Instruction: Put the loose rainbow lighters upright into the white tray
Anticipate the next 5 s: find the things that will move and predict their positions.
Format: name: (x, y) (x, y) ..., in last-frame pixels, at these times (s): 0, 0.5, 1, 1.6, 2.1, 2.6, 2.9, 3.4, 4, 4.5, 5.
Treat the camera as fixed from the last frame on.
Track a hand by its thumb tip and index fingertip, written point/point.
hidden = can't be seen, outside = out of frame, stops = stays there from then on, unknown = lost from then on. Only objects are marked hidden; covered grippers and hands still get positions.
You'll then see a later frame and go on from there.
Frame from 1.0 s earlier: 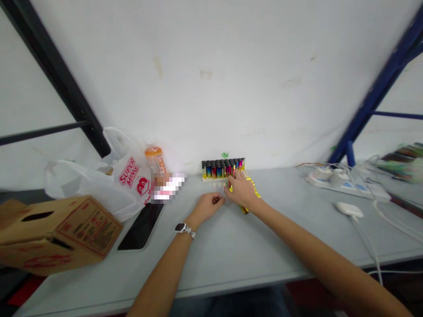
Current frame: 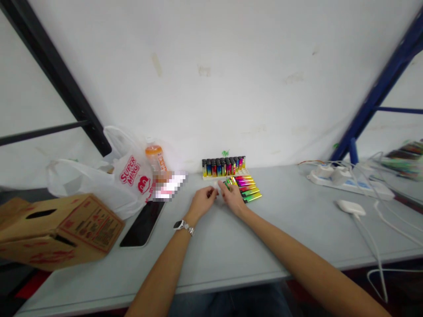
green-yellow rainbow lighter: (229, 183) (229, 184) (227, 182) (207, 171) (208, 171) stops
green-gold rainbow lighter: hidden hidden hidden hidden hidden (232, 183) (228, 181) (236, 178) (244, 182) (244, 183) (251, 167)
left hand: (218, 190)/(218, 196) (221, 194)/(220, 200) (220, 195)/(219, 201) (220, 194)/(220, 200) (220, 195)/(220, 200) (223, 194)/(222, 200) (223, 194)/(222, 200) (223, 194)/(222, 200) (225, 192)/(222, 200) (225, 193)/(223, 201) (245, 194)/(243, 184)
right hand: (219, 182)/(222, 193) (221, 184)/(225, 196) (220, 182)/(217, 182) (210, 169)/(206, 168) (210, 172)/(206, 165) (231, 188)/(236, 184) (229, 185)/(234, 181) (230, 179)/(233, 183) (238, 179)/(240, 189) (238, 178)/(240, 189) (249, 167)/(249, 165)

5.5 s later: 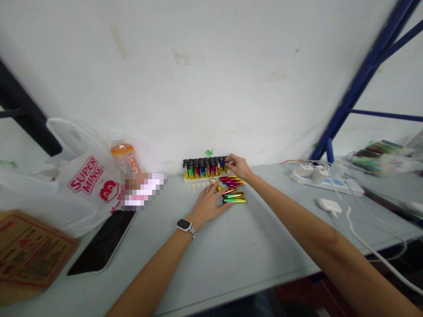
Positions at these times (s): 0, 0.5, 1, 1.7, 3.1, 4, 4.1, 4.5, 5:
red-gold rainbow lighter: (229, 191) (229, 191) (215, 198) (230, 184) (223, 188) (235, 185) (235, 185) (236, 168) (230, 163)
gold rainbow lighter: (215, 184) (215, 184) (215, 184) (211, 195) (212, 191) (212, 187) (212, 187) (210, 189) (209, 191)
left hand: (231, 204)/(228, 189) (227, 203)/(225, 193) (215, 199)/(213, 196) (219, 194)/(219, 196) (211, 188)/(214, 187) (212, 189)/(215, 190) (213, 190)/(215, 190) (212, 193)/(214, 191) (212, 195)/(214, 194)
right hand: (226, 165)/(225, 162) (228, 172)/(226, 159) (218, 199)/(221, 194) (227, 175)/(225, 179) (226, 177)/(223, 182) (230, 177)/(228, 189) (230, 177)/(230, 186) (232, 166)/(234, 165) (230, 162)/(229, 160)

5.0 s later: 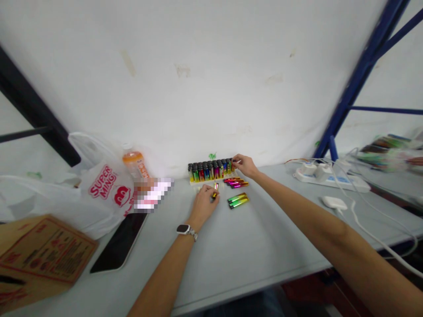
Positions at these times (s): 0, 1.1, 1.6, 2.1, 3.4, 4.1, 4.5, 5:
gold rainbow lighter: (215, 192) (223, 196) (226, 198) (234, 180) (245, 179) (233, 166) stops
right hand: (233, 164)/(232, 161) (225, 186)/(226, 184) (224, 193)/(233, 191) (227, 181)/(229, 183) (243, 167)/(237, 170) (235, 163)/(233, 160) (237, 163)/(232, 163) (238, 174)/(231, 161)

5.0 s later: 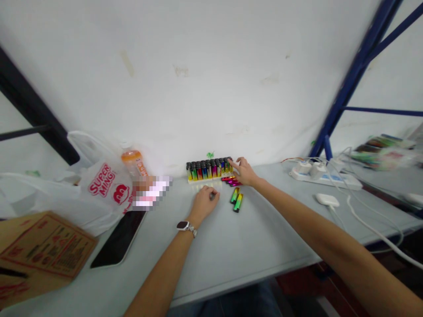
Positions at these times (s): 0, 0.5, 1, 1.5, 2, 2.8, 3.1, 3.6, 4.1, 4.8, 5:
pink-gold rainbow lighter: (235, 184) (236, 185) (229, 175) (232, 186) (233, 183) (230, 169) stops
green-yellow rainbow lighter: (234, 196) (234, 196) (234, 196) (234, 196) (234, 196) (232, 201) (227, 202) (225, 201) (221, 194) (216, 188) (223, 186)
left hand: (218, 194)/(217, 197) (218, 194)/(217, 197) (218, 194)/(217, 197) (218, 194)/(218, 198) (218, 194)/(217, 197) (235, 207)/(237, 198) (232, 205)/(234, 198) (231, 204)/(232, 198) (220, 197)/(218, 196) (220, 187)/(219, 188) (220, 185)/(218, 182)
right hand: (235, 173)/(229, 161) (237, 189)/(237, 185) (225, 171)/(225, 174) (231, 175)/(230, 189) (234, 171)/(226, 182) (231, 166)/(230, 164) (228, 166)/(227, 164) (227, 166)/(226, 165) (228, 171)/(227, 161) (215, 179)/(216, 193) (223, 173)/(224, 191)

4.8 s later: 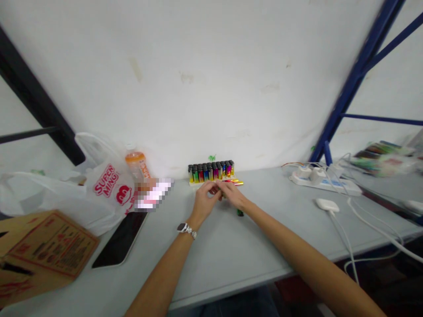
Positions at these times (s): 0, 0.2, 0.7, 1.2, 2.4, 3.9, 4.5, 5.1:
green-yellow rainbow lighter: (219, 190) (226, 189) (237, 187) (234, 185) (225, 171) stops
green-yellow rainbow lighter: (240, 212) (240, 212) (240, 212) (240, 212) (240, 212) (227, 191) (236, 191) (235, 184)
left hand: (222, 189)/(221, 191) (222, 188)/(220, 184) (224, 196)/(223, 200) (224, 197)/(223, 202) (223, 199)/(223, 203) (217, 190)/(217, 196) (215, 189)/(215, 196) (218, 192)/(218, 198)
right hand: (218, 182)/(218, 196) (225, 176)/(225, 193) (239, 176)/(235, 188) (236, 173)/(230, 179) (225, 169)/(225, 169) (224, 188)/(230, 191) (226, 185)/(231, 196) (228, 184)/(231, 196)

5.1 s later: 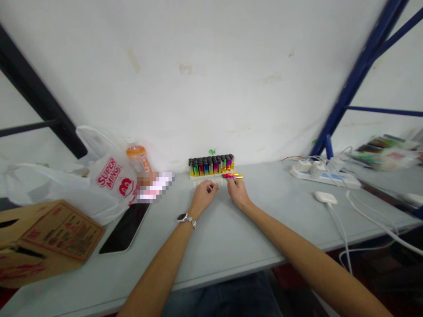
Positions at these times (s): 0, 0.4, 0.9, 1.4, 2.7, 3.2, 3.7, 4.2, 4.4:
green-yellow rainbow lighter: (233, 176) (233, 172) (227, 165) stops
pink-gold rainbow lighter: (232, 177) (232, 177) (232, 177) (232, 177) (231, 181) (222, 180) (230, 182) stops
right hand: (227, 177)/(230, 188) (228, 172)/(230, 173) (228, 165)/(226, 163) (229, 162)/(224, 162) (231, 184)/(233, 178) (221, 168)/(216, 180) (229, 172)/(227, 185) (231, 174)/(230, 186) (231, 170)/(223, 181)

